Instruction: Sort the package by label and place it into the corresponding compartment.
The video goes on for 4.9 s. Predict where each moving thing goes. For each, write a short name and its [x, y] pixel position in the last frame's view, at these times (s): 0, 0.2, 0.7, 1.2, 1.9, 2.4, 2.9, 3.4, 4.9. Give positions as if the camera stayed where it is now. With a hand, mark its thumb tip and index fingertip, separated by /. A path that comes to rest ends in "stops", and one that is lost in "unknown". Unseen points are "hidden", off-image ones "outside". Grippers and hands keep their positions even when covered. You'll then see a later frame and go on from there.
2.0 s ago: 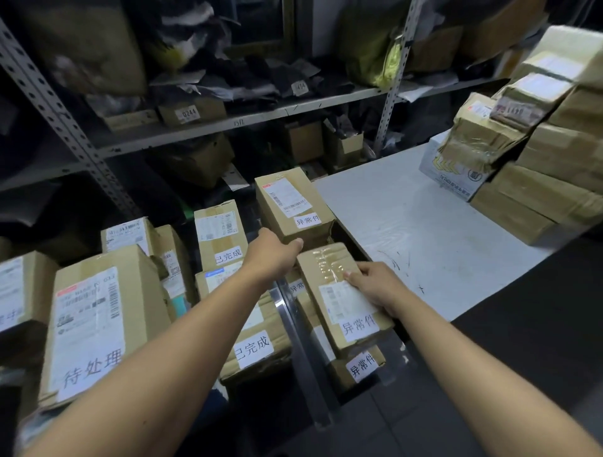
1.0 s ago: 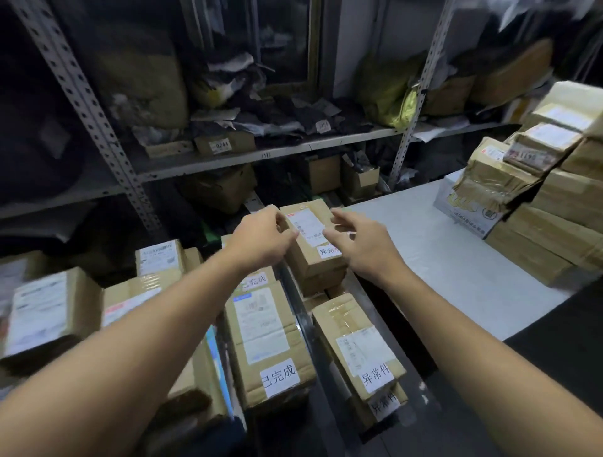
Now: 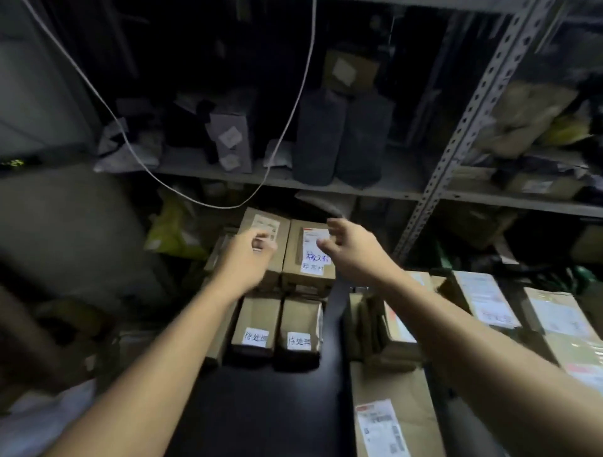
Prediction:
cardboard box with blue handwriting labeled 异常件: [308, 253] [308, 253] [314, 254] [324, 243] [437, 193] outside outside outside outside
left hand: [272, 247]/[272, 238] [282, 265]/[280, 255] [301, 270]/[302, 252] [294, 258]/[286, 243] [452, 193]/[431, 201] outside outside outside outside
right hand: [317, 239]/[326, 221] [316, 260]/[330, 258] [317, 265]/[325, 269] [336, 254]/[338, 255] [505, 190]/[511, 209] outside outside outside outside

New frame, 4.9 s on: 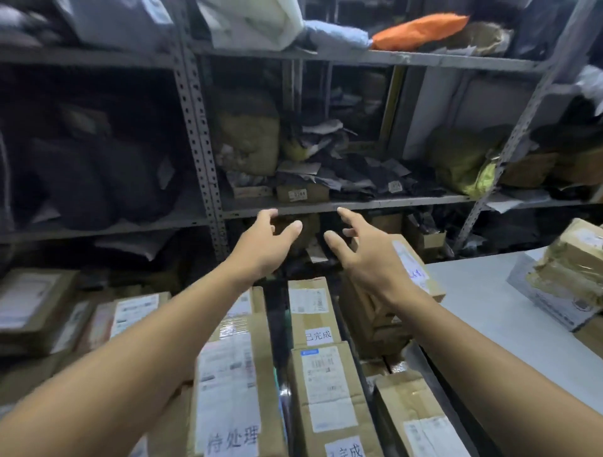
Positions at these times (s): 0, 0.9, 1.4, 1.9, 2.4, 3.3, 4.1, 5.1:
cardboard box labeled 已完成: [31, 306] [26, 305] [65, 305] [41, 310] [72, 292] [301, 224] [310, 291] [316, 287]
left hand: [298, 218]/[277, 206] outside outside outside outside [264, 241]/[253, 243] [259, 241]/[265, 261] [228, 236]/[245, 252]
right hand: [327, 234]/[338, 206] outside/[18, 281] [11, 313]/[38, 313] outside/[9, 307] [14, 305]/[51, 294] [319, 232]/[317, 233] [332, 293]/[331, 290] [305, 261]/[322, 239]

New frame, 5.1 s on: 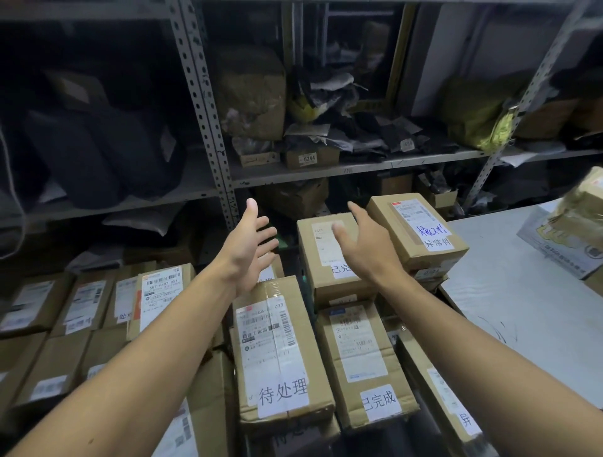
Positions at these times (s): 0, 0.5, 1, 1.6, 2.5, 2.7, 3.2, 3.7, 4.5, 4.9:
long taped cardboard box with torn label marked 处理中: [14, 369] [14, 369] [14, 369] outside [9, 350] [35, 370] outside [176, 438] [184, 409] [184, 409]
left hand: [255, 201]/[269, 217] outside/[34, 223] outside outside outside outside outside outside [25, 451]/[28, 445] [3, 409]/[6, 397]
right hand: [335, 221]/[348, 199] [63, 207]/[92, 176] outside/[18, 303] outside outside/[22, 344] [22, 378]/[45, 366] outside outside/[195, 435] [41, 448]/[62, 412] [38, 400]/[53, 388]

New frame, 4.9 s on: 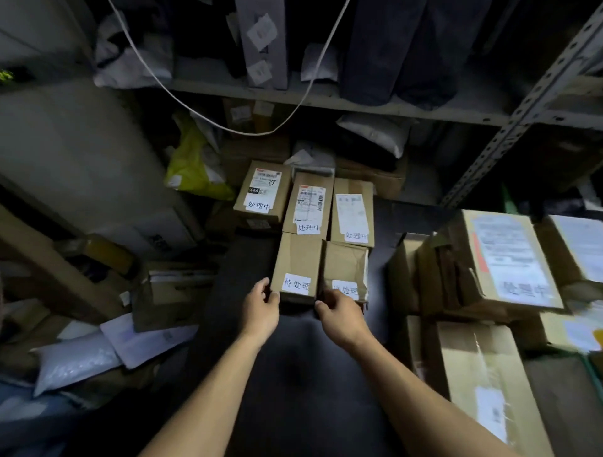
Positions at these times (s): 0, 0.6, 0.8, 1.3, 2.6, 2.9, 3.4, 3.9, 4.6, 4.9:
small cardboard box labeled 待处理: [298, 268] [287, 278] [278, 272] [393, 194] outside outside outside outside stops
left hand: [274, 292]/[267, 279] [272, 287]/[272, 284] [264, 283]/[265, 281] [384, 201]/[373, 197] outside outside/[596, 200] outside/[601, 204] [508, 181]/[493, 178] [326, 262]/[315, 258] [328, 268]/[330, 262]
right hand: [319, 302]/[319, 292] [291, 292]/[299, 298] [283, 279]/[297, 286] [401, 197]/[402, 212] outside outside outside outside [348, 271]/[365, 274] [342, 271]/[348, 279]

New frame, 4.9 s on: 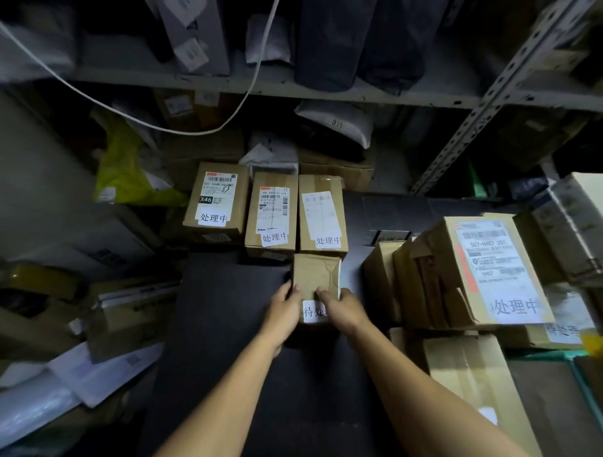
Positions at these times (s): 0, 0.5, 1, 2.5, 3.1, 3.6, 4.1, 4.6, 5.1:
small crumpled cardboard box labeled 待处理: [316, 289] [334, 225] [581, 155] outside stops
cardboard box with faded white label marked 处理中: [322, 215] [322, 215] [322, 215] [322, 215] [322, 215] [322, 215] [321, 215] [322, 233] [321, 240]
left hand: [300, 286]/[302, 277] [306, 220]/[299, 207] [575, 127]/[537, 137] outside/[546, 145] [352, 179]/[338, 176] [324, 204]/[314, 199] [311, 259]/[305, 247] [309, 264]/[305, 264] [317, 292]/[301, 266]
right hand: [316, 287]/[324, 292] [353, 217]/[356, 222] outside outside [378, 162]/[382, 153] [343, 197]/[351, 194] [331, 239]/[337, 229] [344, 252]/[345, 250] [364, 270]/[363, 264]

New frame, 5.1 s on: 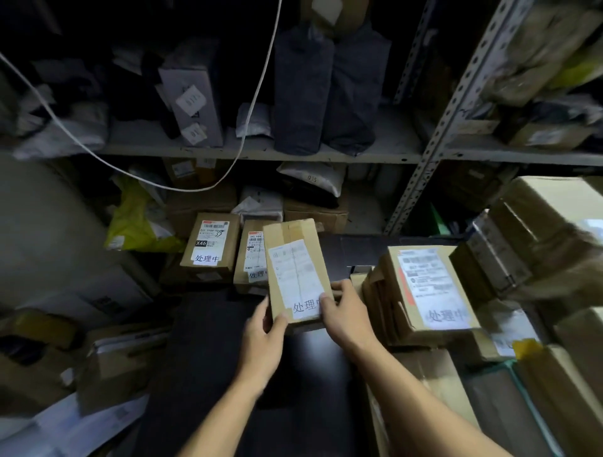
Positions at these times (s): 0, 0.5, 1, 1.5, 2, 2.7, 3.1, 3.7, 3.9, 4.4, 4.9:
cardboard box with faded white label marked 处理中: [297, 272] [319, 343] [404, 437] [433, 404] [442, 393] stops
cardboard box with red-logo barcode label marked 处理中: [252, 254] [252, 254] [252, 254] [252, 254] [252, 254] [252, 254] [259, 254] [263, 276] [265, 290] [286, 330] [370, 417]
left hand: [288, 312]/[276, 292] [318, 439]/[302, 421] outside outside [405, 453]/[376, 438] [240, 279]/[226, 278] [245, 279]/[233, 276] [255, 288]/[247, 283] [255, 299]/[245, 296] [276, 355]/[257, 353] outside
right hand: [327, 292]/[327, 288] [380, 410]/[368, 383] outside outside [481, 447]/[481, 394] [269, 275]/[281, 267] [264, 274]/[273, 270] [267, 289]/[270, 288] [272, 296]/[278, 299] [303, 342]/[315, 341] outside/[432, 455]

